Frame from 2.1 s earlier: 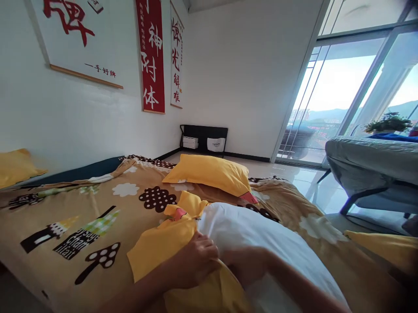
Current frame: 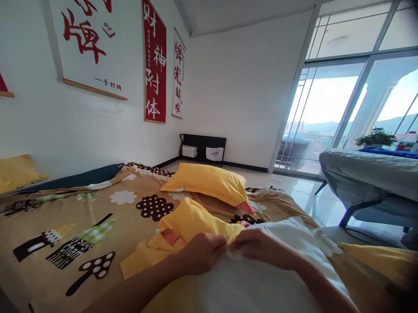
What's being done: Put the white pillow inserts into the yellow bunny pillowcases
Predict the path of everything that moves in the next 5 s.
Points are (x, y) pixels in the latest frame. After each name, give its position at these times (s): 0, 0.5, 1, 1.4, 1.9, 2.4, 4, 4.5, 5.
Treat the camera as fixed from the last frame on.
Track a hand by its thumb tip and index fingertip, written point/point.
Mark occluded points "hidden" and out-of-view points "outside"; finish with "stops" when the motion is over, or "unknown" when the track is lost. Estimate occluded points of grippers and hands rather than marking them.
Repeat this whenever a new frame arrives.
yellow bunny pillowcase: (186, 235) (208, 238) (214, 218) (208, 207) (227, 227) (218, 239) (214, 252) (221, 244) (226, 244)
white pillow insert: (265, 274) (269, 275) (290, 248) (279, 237) (302, 252) (308, 250) (315, 265) (317, 264) (313, 260)
left hand: (225, 247)/(219, 255) (189, 212)/(187, 211) (188, 204)/(189, 193) (174, 207)/(178, 200) unknown
right hand: (238, 251)/(233, 246) (259, 235)/(247, 228) (275, 194)/(264, 190) (274, 211)/(262, 205) (202, 264)/(194, 226) (225, 220)/(230, 233) (216, 249)/(217, 265) (210, 294)/(198, 281) unknown

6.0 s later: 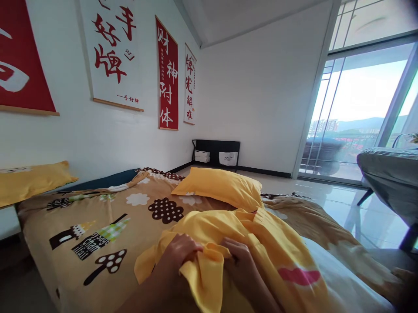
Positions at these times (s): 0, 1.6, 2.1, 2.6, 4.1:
yellow bunny pillowcase: (225, 248) (229, 248) (240, 259) (209, 230) (174, 229)
white pillow insert: (340, 278) (354, 280) (376, 279) (356, 272) (292, 245)
left hand: (200, 262)/(199, 262) (202, 227)/(203, 229) (209, 232)/(198, 230) (164, 185)/(160, 189) (146, 203)/(154, 206)
right hand: (212, 253)/(220, 267) (231, 255)/(232, 246) (267, 246)/(262, 247) (217, 185)/(226, 199) (167, 171)/(175, 180)

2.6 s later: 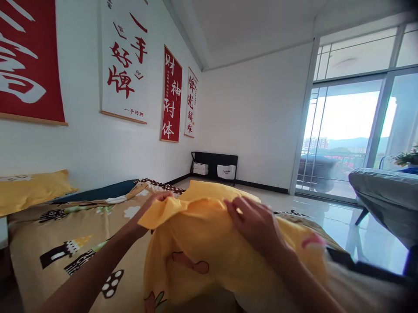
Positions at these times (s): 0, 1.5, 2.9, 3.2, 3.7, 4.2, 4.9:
yellow bunny pillowcase: (219, 248) (182, 246) (172, 254) (177, 254) (180, 253) (182, 254) (182, 258)
white pillow insert: (353, 289) (296, 264) (281, 268) (285, 268) (291, 273) (295, 275) (299, 278)
left hand: (175, 201)/(169, 205) (154, 217)/(160, 221) (151, 203)/(153, 209) (152, 218)/(158, 215) (153, 215)/(158, 215) (153, 238)/(152, 233) (148, 225)/(132, 242)
right hand: (225, 203)/(233, 216) (176, 186)/(182, 195) (175, 194)/(180, 200) (178, 194)/(181, 199) (177, 196)/(180, 201) (179, 197)/(181, 200) (184, 195)/(185, 201)

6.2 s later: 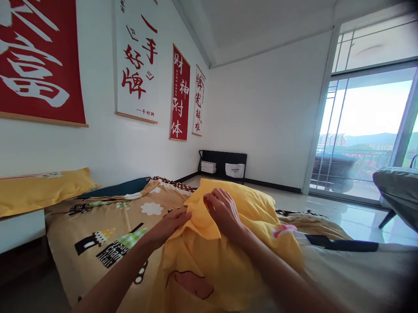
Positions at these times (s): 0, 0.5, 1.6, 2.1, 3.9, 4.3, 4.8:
yellow bunny pillowcase: (219, 259) (220, 264) (217, 263) (215, 258) (216, 257) (220, 250) (221, 252)
white pillow insert: (349, 280) (350, 279) (343, 274) (337, 268) (349, 275) (345, 276) (351, 276)
right hand: (207, 198)/(205, 202) (199, 226)/(208, 234) (215, 233)/(237, 229) (214, 214)/(218, 213) (207, 201)/(216, 209) (213, 195)/(218, 204) (212, 198)/(218, 207)

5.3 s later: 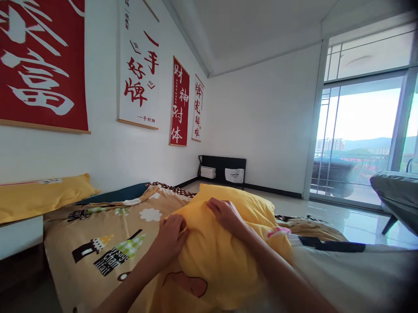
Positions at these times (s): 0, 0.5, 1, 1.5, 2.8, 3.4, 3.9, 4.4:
yellow bunny pillowcase: (212, 256) (214, 252) (207, 245) (207, 242) (208, 248) (210, 253) (215, 261) (208, 256)
white pillow insert: (343, 278) (343, 279) (322, 268) (312, 258) (314, 264) (324, 274) (330, 280) (323, 281)
left hand: (185, 229)/(184, 232) (184, 220)/(188, 223) (186, 218)/(188, 217) (179, 210)/(178, 210) (171, 223)/(171, 223) (181, 212)/(181, 209) (180, 208)/(183, 208) (167, 218)/(171, 213)
right hand: (208, 204)/(212, 212) (210, 197)/(209, 204) (211, 200)/(208, 201) (217, 197)/(218, 205) (192, 202)/(195, 207) (194, 210)/(195, 198) (193, 220)/(199, 218) (188, 207)/(191, 209)

